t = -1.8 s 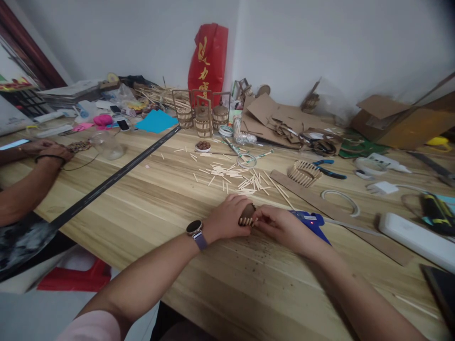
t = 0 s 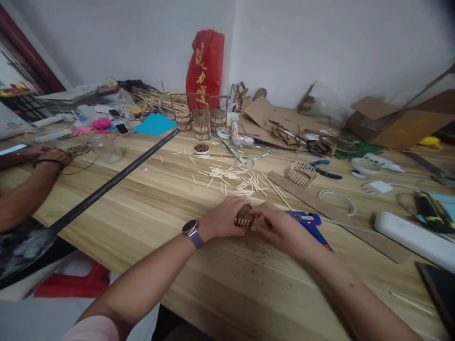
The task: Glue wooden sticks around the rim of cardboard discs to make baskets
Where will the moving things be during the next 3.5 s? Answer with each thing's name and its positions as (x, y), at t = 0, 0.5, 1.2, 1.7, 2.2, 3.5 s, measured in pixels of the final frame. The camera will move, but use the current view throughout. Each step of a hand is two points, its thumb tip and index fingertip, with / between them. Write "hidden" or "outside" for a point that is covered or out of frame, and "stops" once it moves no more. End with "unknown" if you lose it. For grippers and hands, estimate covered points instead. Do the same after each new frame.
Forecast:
blue hot glue gun: (308, 222) (307, 223) (317, 227) (300, 237) (293, 240) (291, 240)
left hand: (245, 231)/(255, 205) (247, 231)/(250, 193) (246, 229)/(249, 196) (247, 230)/(251, 197) stops
right hand: (256, 226)/(250, 219) (306, 234)/(316, 237) (303, 238)/(300, 242) (283, 243)/(276, 240) (280, 244)/(275, 244) (278, 243)/(274, 242)

